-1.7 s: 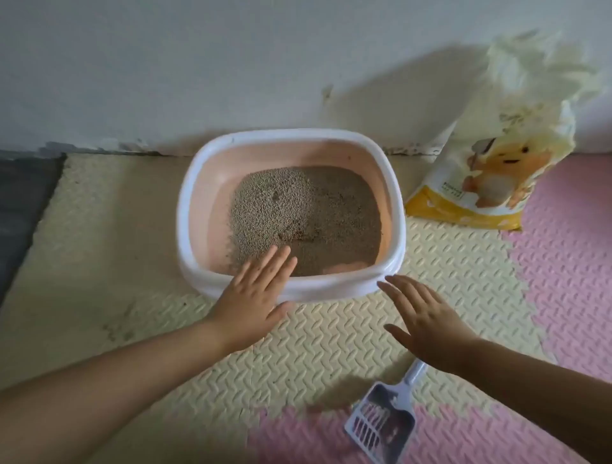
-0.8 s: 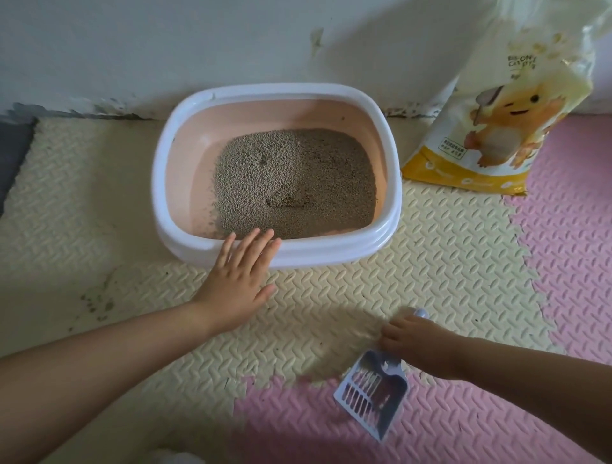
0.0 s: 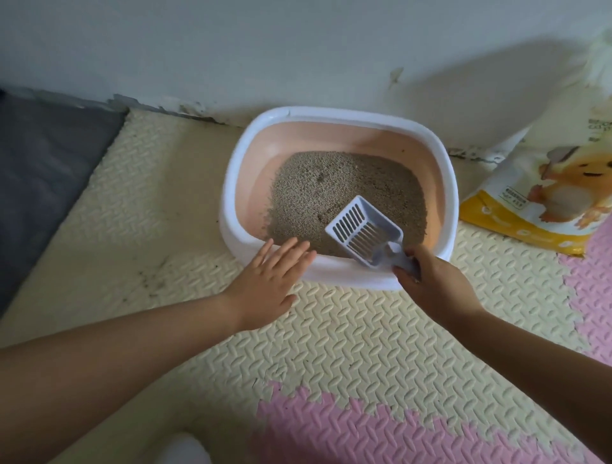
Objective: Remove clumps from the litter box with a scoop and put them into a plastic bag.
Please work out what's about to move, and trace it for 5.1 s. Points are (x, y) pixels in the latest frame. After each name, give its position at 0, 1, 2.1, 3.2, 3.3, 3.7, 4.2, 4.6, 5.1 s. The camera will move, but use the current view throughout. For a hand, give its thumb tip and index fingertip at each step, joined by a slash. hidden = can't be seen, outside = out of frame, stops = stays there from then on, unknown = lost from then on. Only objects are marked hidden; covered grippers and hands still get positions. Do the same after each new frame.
lavender slotted litter scoop: (369, 235) (95, 235) outside (310, 153) (340, 157) (385, 179) (366, 190) (369, 185) (361, 183)
blue plastic bag: hidden outside outside (92, 238) (115, 238) stops
left hand: (294, 292)/(304, 252) (80, 302)/(58, 264) outside (205, 215)/(193, 184) (237, 205)/(226, 173) (269, 206)/(266, 184) (259, 204)/(258, 179) (252, 208)/(244, 187) (253, 209)/(245, 183)
right hand: (396, 268)/(403, 257) (200, 254)/(203, 244) (84, 256)/(87, 248) (341, 193)/(349, 186) (374, 192)/(380, 185) (421, 196)/(437, 194) (398, 193)/(404, 194) (396, 190)/(408, 198) (379, 186)/(393, 189)

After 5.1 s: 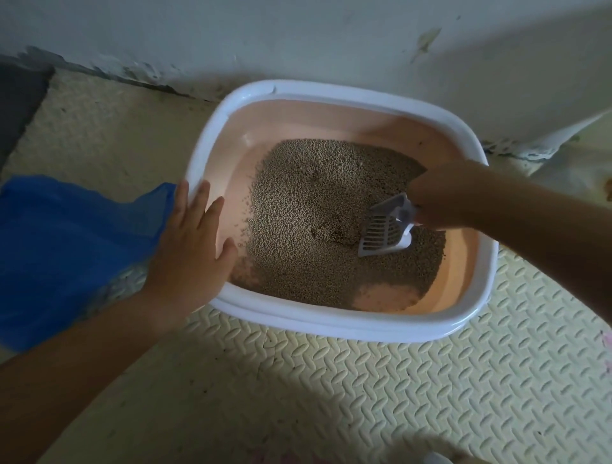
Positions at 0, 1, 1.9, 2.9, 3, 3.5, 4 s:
lavender slotted litter scoop: (389, 226) (384, 243) (323, 203) (290, 196) (283, 215) (273, 242) (294, 255)
clump of cat litter: hidden hidden (261, 207) (219, 244) (219, 244) (227, 267) (234, 287)
left hand: (229, 238)/(219, 196) (229, 239)/(218, 197) (233, 235)/(220, 190) (222, 233)/(194, 181) (219, 232)/(192, 181) stops
right hand: (401, 205)/(422, 214) (423, 252)/(407, 246) (358, 206)/(362, 208) (325, 198)/(326, 199) (319, 214)/(318, 211) (308, 234)/(294, 221) (326, 231)/(299, 222)

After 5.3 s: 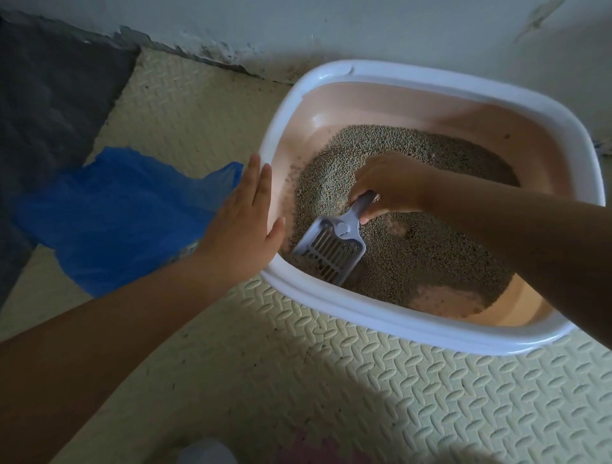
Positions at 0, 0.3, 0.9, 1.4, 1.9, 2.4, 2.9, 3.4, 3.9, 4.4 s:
lavender slotted litter scoop: (333, 247) (342, 225) (387, 199) (401, 190) (420, 169) (420, 163) (400, 169) (378, 169) (386, 172) (382, 171)
blue plastic bag: (117, 218) (117, 218) (117, 218) (117, 218) (117, 218) (117, 218) (117, 218) (93, 210) (98, 214) (77, 209)
clump of cat litter: (304, 262) (313, 228) (373, 199) (405, 187) (442, 164) (432, 160) (396, 166) (328, 166) (334, 170) (334, 168)
left hand: (283, 216)/(266, 163) (280, 210)/(264, 160) (280, 212)/(262, 163) (279, 212)/(263, 165) (281, 211)/(263, 164) (283, 213)/(263, 163) (285, 210)/(270, 166) (226, 211)/(217, 186) (225, 245)/(223, 243) (172, 210)/(181, 209)
right hand: (358, 216)/(347, 201) (384, 210)/(382, 202) (436, 208)/(453, 206) (443, 223)/(468, 224) (459, 212)/(484, 217) (460, 207)/(482, 211) (447, 206)/(466, 211) (425, 201)/(448, 208) (429, 205)/(451, 210) (431, 201)/(453, 209)

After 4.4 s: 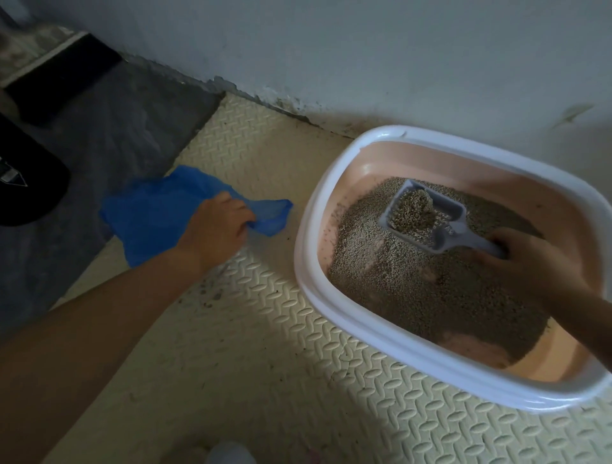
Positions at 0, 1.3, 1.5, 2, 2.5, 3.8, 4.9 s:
lavender slotted litter scoop: (428, 219) (474, 187) (475, 188) (431, 187) (379, 229) (353, 180) (315, 181)
blue plastic bag: (172, 210) (280, 167) (301, 192) (300, 204) (298, 206) (296, 219) (287, 245)
clump of cat litter: (414, 211) (447, 182) (445, 184) (397, 183) (356, 227) (330, 188) (269, 270)
left hand: (243, 224)/(248, 224) (251, 210)/(257, 194) (296, 244)/(301, 256) (318, 262)/(330, 239) (323, 254)/(312, 214) (261, 153)/(252, 184) (247, 161)/(260, 175)
right hand: (471, 252)/(492, 262) (505, 228)/(530, 241) (508, 227)/(535, 238) (470, 223)/(501, 231) (417, 243)/(435, 242) (393, 189)/(413, 184) (384, 166)/(390, 174)

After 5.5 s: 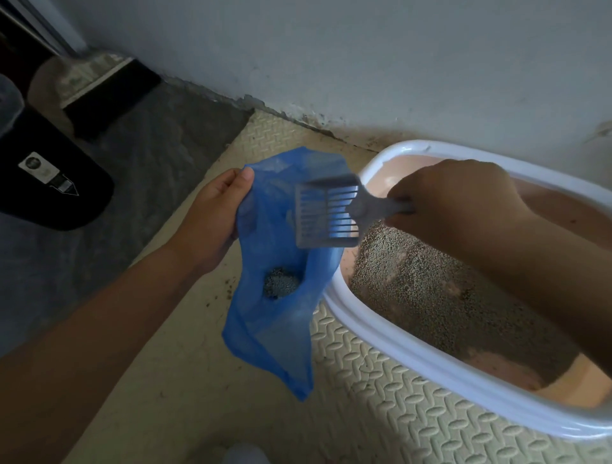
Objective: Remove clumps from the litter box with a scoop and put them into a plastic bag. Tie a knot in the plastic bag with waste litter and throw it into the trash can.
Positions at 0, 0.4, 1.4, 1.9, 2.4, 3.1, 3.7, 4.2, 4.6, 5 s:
lavender slotted litter scoop: (335, 211) (469, 226) (550, 349) (544, 346) (546, 347) (506, 339) stops
blue plastic bag: (279, 263) (294, 260) (329, 275) (332, 263) (332, 263) (281, 279) (273, 265) (266, 252) (267, 232) (257, 220)
clump of cat litter: (281, 283) (284, 284) hidden hidden hidden (270, 284) (264, 285) (255, 275) hidden hidden
left hand: (254, 161)/(266, 182) (284, 176)/(294, 192) (372, 253)/(357, 274) (382, 259)/(357, 277) (380, 260)/(354, 277) (283, 234)/(274, 253) (223, 353)/(250, 305) (231, 343)/(245, 321) (188, 221)/(201, 218) (186, 127)/(200, 152)
right hand: (387, 204)/(397, 205) (530, 253)/(540, 244) outside (609, 389)/outside (598, 394)/outside (332, 198)/(328, 144) (333, 168)/(332, 173) (342, 166)/(341, 168) (341, 156)/(333, 156) (285, 162)/(287, 175)

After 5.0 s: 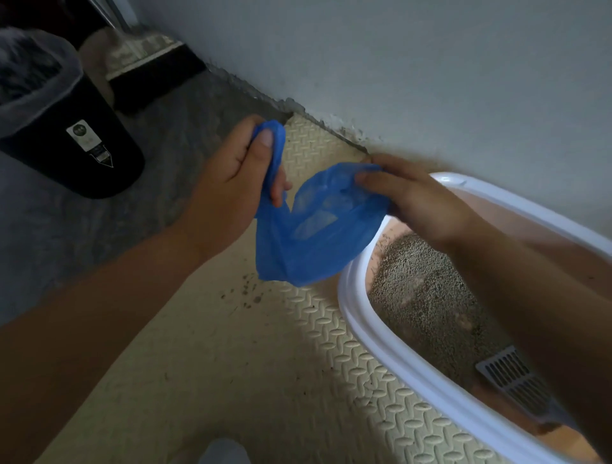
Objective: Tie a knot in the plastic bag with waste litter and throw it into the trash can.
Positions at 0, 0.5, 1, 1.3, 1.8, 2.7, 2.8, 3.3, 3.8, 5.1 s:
blue plastic bag: (314, 230) (311, 247) (324, 231) (326, 235) (329, 237) (327, 249) (327, 249) (362, 218) (341, 231) (298, 214)
left hand: (271, 133)/(280, 159) (291, 153)/(297, 176) (295, 142)/(302, 163) (313, 156)/(328, 162) (339, 187)/(349, 155) (384, 215)/(378, 168) (390, 227)/(385, 175) (368, 228)/(360, 228) (358, 211)/(355, 215) (326, 157)/(318, 171)
right hand: (350, 180)/(344, 190) (378, 224)/(338, 206) (401, 159)/(398, 172) (403, 211)/(376, 194) (403, 216)/(389, 199) (377, 206)/(372, 189) (389, 197)/(385, 190) (411, 180)/(408, 171) (384, 190)/(364, 172) (352, 200)/(338, 158)

